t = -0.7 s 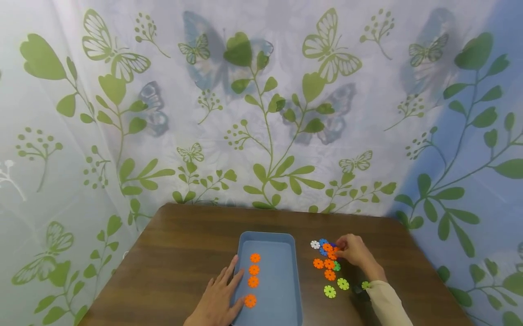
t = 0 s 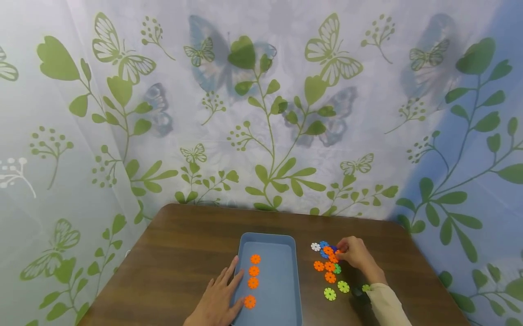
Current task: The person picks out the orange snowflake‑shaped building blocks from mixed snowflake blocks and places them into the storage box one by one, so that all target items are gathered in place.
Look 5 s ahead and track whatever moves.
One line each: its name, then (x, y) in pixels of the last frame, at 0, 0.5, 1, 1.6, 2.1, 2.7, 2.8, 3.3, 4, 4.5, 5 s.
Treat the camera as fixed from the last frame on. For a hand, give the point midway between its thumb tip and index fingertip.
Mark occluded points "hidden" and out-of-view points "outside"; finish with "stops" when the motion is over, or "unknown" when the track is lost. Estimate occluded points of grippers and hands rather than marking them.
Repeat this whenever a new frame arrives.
orange snowflake block: (338, 254) (340, 256) (334, 252) (331, 233) (326, 227) (310, 217) (306, 217) (291, 217) (270, 230) (261, 235) (259, 238)
left hand: (248, 287) (251, 292) (245, 280) (251, 268) (250, 269) (250, 270) (250, 269) (250, 272) (249, 278) stops
right hand: (341, 254) (343, 256) (338, 252) (333, 233) (329, 226) (313, 216) (309, 215) (293, 215) (272, 229) (265, 234) (264, 234)

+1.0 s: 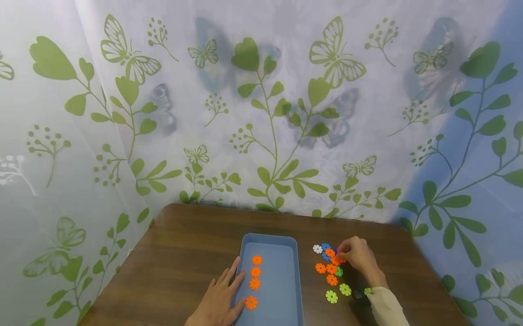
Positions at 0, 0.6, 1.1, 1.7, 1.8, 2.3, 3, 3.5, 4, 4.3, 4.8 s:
orange snowflake block: (339, 256) (336, 237) (331, 231) (315, 221) (311, 221) (296, 221) (274, 235) (265, 240) (263, 243) stops
left hand: (250, 288) (255, 274) (254, 276) (254, 276) (254, 276) (254, 279) (254, 285) stops
right hand: (343, 256) (337, 237) (334, 230) (318, 220) (314, 219) (298, 219) (276, 233) (269, 238) stops

